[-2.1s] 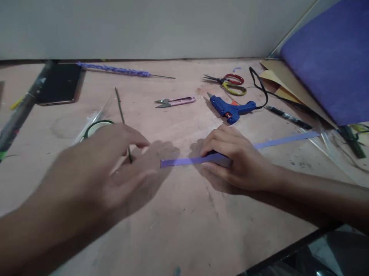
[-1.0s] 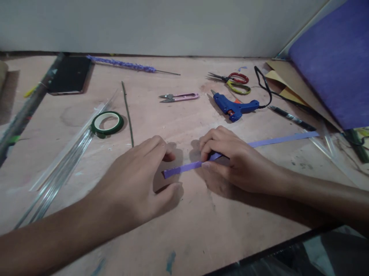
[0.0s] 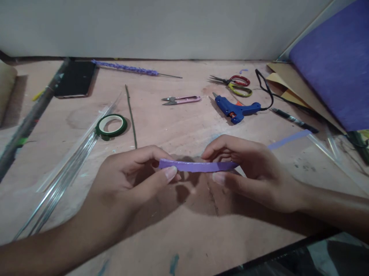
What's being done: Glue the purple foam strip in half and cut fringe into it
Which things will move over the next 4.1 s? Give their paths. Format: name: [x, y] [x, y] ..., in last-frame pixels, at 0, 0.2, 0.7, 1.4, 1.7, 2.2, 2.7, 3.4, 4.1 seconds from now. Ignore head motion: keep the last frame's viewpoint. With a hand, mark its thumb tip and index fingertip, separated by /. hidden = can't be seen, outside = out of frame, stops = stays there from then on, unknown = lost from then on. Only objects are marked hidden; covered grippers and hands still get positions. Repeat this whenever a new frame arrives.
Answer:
long purple foam strip: [216, 166] [215, 171] [213, 173] [206, 171] [203, 173] [205, 177] [203, 175] [203, 177] [204, 180]
left hand: [181, 168]/[179, 179] [181, 171]/[182, 180] [184, 184]/[179, 214] [183, 190]/[185, 221] [181, 193]/[177, 225] [182, 192]/[179, 227] [187, 193]/[181, 213] [191, 202]/[181, 206] [187, 199]/[171, 211]
right hand: [210, 176]/[205, 166] [201, 181]/[193, 167] [193, 184]/[183, 178] [182, 190]/[184, 178] [182, 194]/[190, 185] [180, 202]/[193, 189] [179, 203]/[193, 189] [181, 198]/[191, 192] [182, 201]/[194, 192]

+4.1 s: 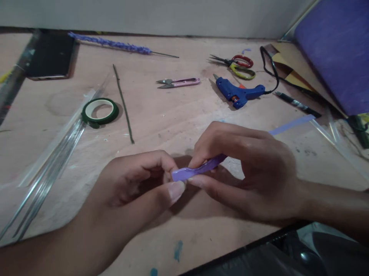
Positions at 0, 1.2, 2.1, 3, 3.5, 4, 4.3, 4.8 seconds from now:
long purple foam strip: [208, 166] [206, 173] [208, 174] stops
left hand: [189, 187]/[172, 200] [194, 190]/[184, 198] [181, 181]/[184, 190] [179, 180]/[186, 184] [183, 177]/[184, 183] [184, 179]/[185, 178] [187, 181]/[188, 179] [184, 178]/[190, 180]
right hand: [184, 189]/[198, 179] [186, 186]/[193, 179] [191, 182]/[192, 183] [190, 186]/[199, 184] [189, 191]/[195, 185] [191, 186]/[195, 184] [193, 188]/[203, 189] [190, 187]/[199, 188]

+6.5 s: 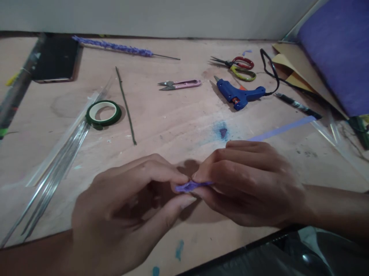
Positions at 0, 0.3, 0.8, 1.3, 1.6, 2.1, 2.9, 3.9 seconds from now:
long purple foam strip: [193, 186] [192, 189] [197, 192] [195, 194] [195, 193] [190, 190] [206, 182] [208, 188]
left hand: [190, 192]/[191, 184] [188, 193]/[193, 194] [183, 195]/[189, 195] [186, 195]/[188, 209] [179, 195]/[186, 202] [210, 200]/[200, 185] [185, 188]/[189, 198] [189, 197]/[186, 212]
right hand: [188, 189]/[198, 186] [191, 191]/[198, 188] [195, 195]/[201, 199] [195, 196]/[204, 204] [196, 196]/[202, 199] [194, 194]/[200, 192] [194, 193]/[197, 191] [201, 203]/[200, 197]

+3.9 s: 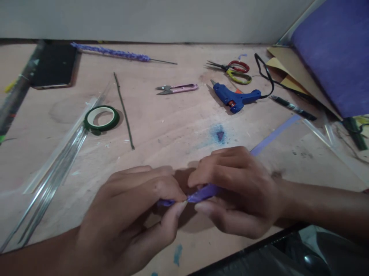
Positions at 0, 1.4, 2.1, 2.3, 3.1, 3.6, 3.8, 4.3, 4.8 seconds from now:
long purple foam strip: [205, 192] [183, 186] [173, 169] [172, 167] [177, 181] [206, 202] [205, 197] [187, 182] [194, 202]
left hand: [187, 202]/[183, 217] [173, 175]/[166, 210] [173, 173]/[171, 199] [173, 170]/[171, 196] [149, 152]/[153, 164] [173, 166]/[164, 162] [171, 159]/[160, 145] [185, 173]/[171, 182] [187, 192]/[179, 200]
right hand: [198, 208]/[197, 202] [174, 177]/[177, 182] [172, 166]/[174, 169] [176, 163]/[176, 170] [189, 180]/[186, 185] [179, 164]/[182, 169] [176, 178]/[182, 176] [175, 164]/[173, 177] [189, 178]/[199, 180]

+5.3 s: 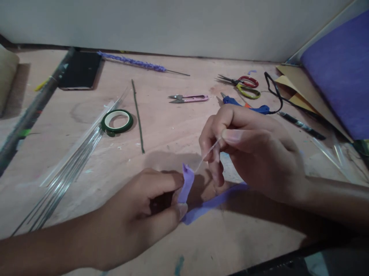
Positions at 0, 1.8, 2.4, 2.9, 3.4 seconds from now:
long purple foam strip: [208, 205] [209, 207] [199, 210] [198, 210] [196, 211]
left hand: [192, 207]/[178, 225] [193, 215]/[183, 226] [191, 188]/[176, 204] [178, 172]/[170, 204] [173, 176]/[157, 205]

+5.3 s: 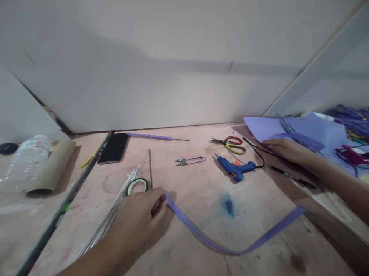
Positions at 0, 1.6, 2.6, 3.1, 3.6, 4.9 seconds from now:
long purple foam strip: [231, 252] [200, 213] [193, 247] [237, 270] [243, 261] [169, 251]
narrow purple foam offcut: hidden [238, 125] [263, 133] stops
left hand: [170, 195]/[156, 214] [153, 179]/[159, 193] unknown
right hand: [260, 145]/[259, 142] [231, 104]/[232, 101] [201, 164]/[211, 173] [187, 179]/[191, 176] [238, 220]/[234, 220] [192, 207]/[181, 186]

